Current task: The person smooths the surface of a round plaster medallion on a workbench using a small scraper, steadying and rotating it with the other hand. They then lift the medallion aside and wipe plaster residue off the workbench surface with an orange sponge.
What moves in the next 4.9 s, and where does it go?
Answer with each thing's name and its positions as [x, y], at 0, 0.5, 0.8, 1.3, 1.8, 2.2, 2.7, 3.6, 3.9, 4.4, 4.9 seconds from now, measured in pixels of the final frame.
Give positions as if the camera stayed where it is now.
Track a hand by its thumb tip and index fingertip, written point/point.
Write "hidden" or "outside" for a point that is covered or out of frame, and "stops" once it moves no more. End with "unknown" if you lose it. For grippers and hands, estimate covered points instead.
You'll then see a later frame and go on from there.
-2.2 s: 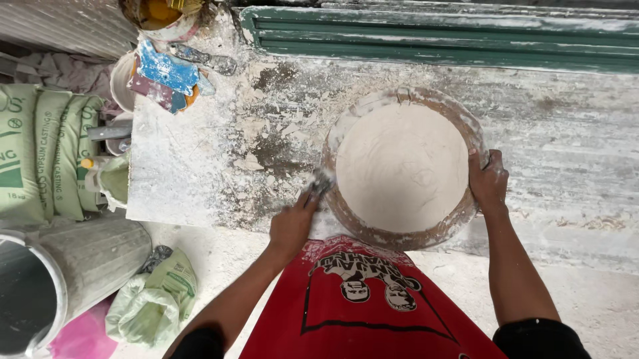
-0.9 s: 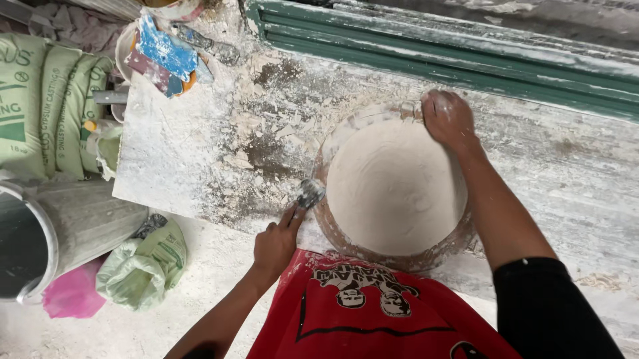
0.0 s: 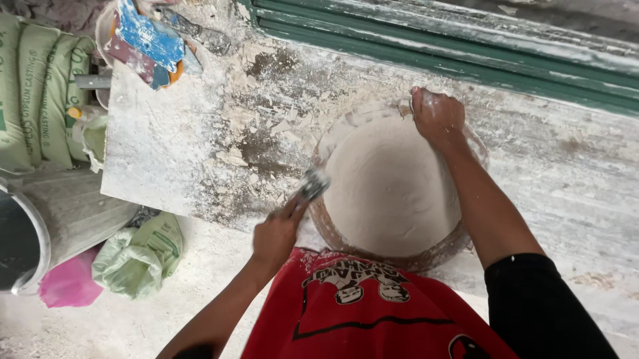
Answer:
small metal scraper with purple handle: [309, 191] [310, 175] [316, 172] [311, 179] [321, 167] [311, 174] [324, 154] [316, 157] [330, 144] [304, 156] [338, 134]
left hand: [293, 209]/[312, 186] [290, 208]/[307, 184] [288, 205]/[309, 182] [293, 207]/[310, 186] [293, 195]/[314, 178] [302, 202]/[316, 174] [291, 183]/[312, 166] [294, 175]/[320, 159] [303, 167]/[324, 153] [290, 169]/[316, 154] [305, 158]/[330, 140]
right hand: [416, 90]/[419, 107] [414, 88]/[416, 103] [417, 88]/[419, 102] [417, 87]/[420, 101] [419, 86]/[420, 103] [415, 87]/[420, 104] [413, 88]/[418, 104] [413, 85]/[416, 99] [413, 86]/[414, 98] [409, 84]/[413, 100] [406, 82]/[417, 104]

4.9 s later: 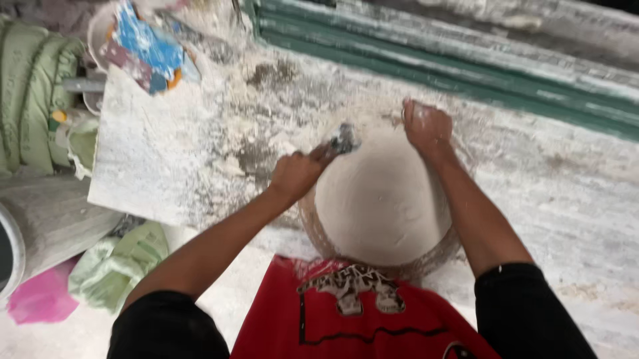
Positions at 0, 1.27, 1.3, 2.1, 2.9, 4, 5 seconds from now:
round plaster medallion in brown mold: [384, 194] [383, 194] [384, 194] [382, 195] [383, 185] [386, 176] [385, 185]
small metal scraper with purple handle: [335, 146] [332, 145] [338, 141] [326, 144] [304, 169] [311, 179] [303, 165]
left hand: [303, 168]/[328, 151] [306, 160]/[324, 149] [311, 158]/[326, 146] [307, 157]/[334, 147] [280, 195]/[305, 174] [305, 203]/[311, 190] [298, 193]/[310, 170]
right hand: [401, 97]/[411, 119] [395, 98]/[399, 114] [395, 98]/[398, 113] [392, 96]/[398, 116] [421, 143]/[429, 137] [462, 211]/[462, 205] [415, 248]/[424, 253]

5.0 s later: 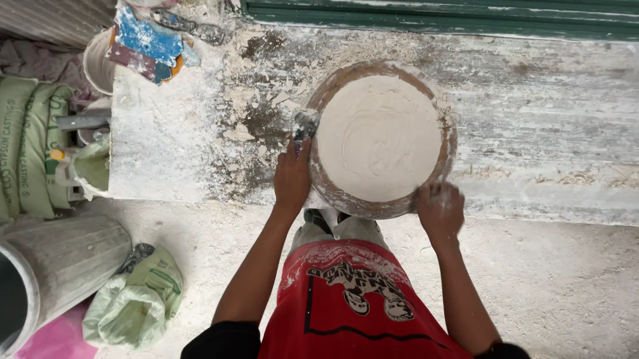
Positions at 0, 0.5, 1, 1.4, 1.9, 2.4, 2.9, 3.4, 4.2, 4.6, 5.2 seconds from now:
round plaster medallion in brown mold: [379, 139] [381, 143] [379, 142] [378, 141] [380, 136] [379, 133] [377, 134] [379, 135] [422, 75] [408, 88] [399, 94]
small metal scraper with purple handle: [303, 131] [309, 134] [308, 138] [311, 142] [319, 172] [315, 153] [334, 126] [297, 121] [200, 50] [185, 69] [211, 69]
left hand: [303, 158]/[310, 134] [313, 169]/[311, 144] [311, 169]/[309, 147] [313, 178]/[315, 157] [311, 198]/[317, 173] [304, 179]/[320, 160] [315, 157]/[327, 140] [313, 125]/[291, 116] [239, 71]/[246, 69] [218, 74]/[230, 69] [243, 79]/[248, 78]
right hand: [421, 186]/[430, 192] [365, 105]/[392, 84] [346, 172]/[344, 148] [398, 134]/[415, 109] [416, 168]/[443, 152] [437, 155]/[450, 160] [441, 152]/[445, 157] [453, 158]/[438, 163] [626, 77]/[594, 76] [616, 90]/[589, 78] [572, 102]/[546, 89]

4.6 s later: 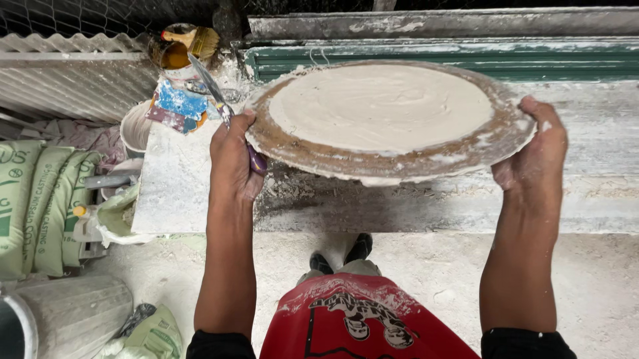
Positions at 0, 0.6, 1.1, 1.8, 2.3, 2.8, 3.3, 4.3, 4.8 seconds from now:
round plaster medallion in brown mold: [384, 112] [380, 123] [364, 147] [362, 179] [362, 182] stops
small metal scraper with purple handle: [223, 108] [238, 113] [264, 148] [298, 187] [292, 181] [297, 175] [290, 177] [296, 158] [282, 185]
left hand: [246, 110]/[253, 108] [262, 118]/[265, 119] [279, 154]/[278, 152] [307, 201]/[300, 196] [290, 206]/[296, 189] [285, 196]/[296, 183] [280, 201]/[290, 183] [281, 171]/[300, 163] [277, 214]/[284, 182]
right hand: [533, 101]/[515, 97] [513, 119]/[493, 113] [458, 153]/[455, 150] [428, 180]/[424, 187] [423, 167]/[432, 170] [420, 163]/[425, 165] [417, 156]/[421, 159] [415, 149]/[421, 150] [421, 162]/[427, 164]

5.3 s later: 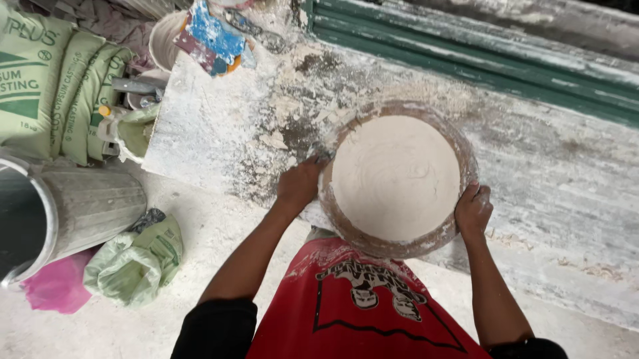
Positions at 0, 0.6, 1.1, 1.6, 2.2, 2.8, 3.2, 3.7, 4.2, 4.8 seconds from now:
small metal scraper with purple handle: [321, 160] [312, 166] [324, 131] [344, 115] [354, 113] [317, 189] [315, 203] [306, 212] [305, 212] [308, 191]
left hand: [314, 187]/[325, 174] [308, 179]/[320, 157] [309, 155]/[324, 146] [330, 129]/[338, 124] [339, 139]/[346, 118] [316, 223]/[315, 198] [305, 228]/[309, 200] [288, 228]/[302, 213] [293, 223]/[296, 202] [304, 198]/[307, 184]
right hand: [473, 181]/[475, 188] [471, 170]/[471, 178] [467, 163]/[468, 170] [466, 159]/[468, 166] [467, 163]/[467, 168] [471, 174]/[471, 181] [473, 183]/[470, 189] [457, 239]/[446, 245] [406, 254]/[390, 248] [410, 249]/[396, 242]

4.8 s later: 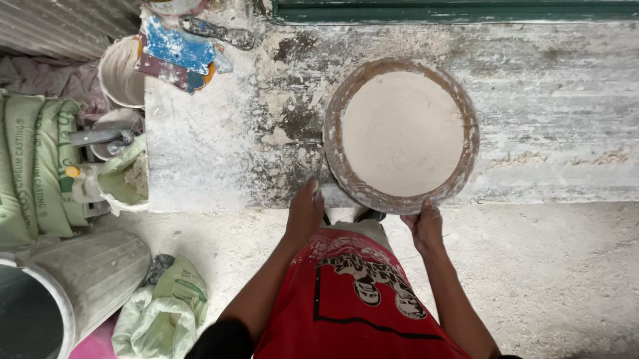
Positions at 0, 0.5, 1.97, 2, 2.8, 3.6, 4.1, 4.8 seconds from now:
round plaster medallion in brown mold: [401, 135] [404, 135] [411, 125] [411, 125] [413, 124] [407, 127] stops
small metal scraper with purple handle: [318, 177] [307, 153] [311, 153] [308, 154] [324, 131] [321, 111] [304, 114] [327, 114]
left hand: [316, 186]/[314, 171] [307, 169]/[307, 152] [311, 162]/[310, 147] [312, 160]/[311, 145] [323, 144]/[321, 129] [314, 133]/[316, 121] [310, 115]/[304, 105] [321, 127]/[319, 117]
right hand: [428, 200]/[412, 199] [433, 195]/[419, 198] [455, 173]/[441, 191] [456, 172]/[443, 189] [480, 117]/[513, 132] [432, 136]/[443, 112] [413, 169]/[427, 151] [419, 137]/[444, 117]

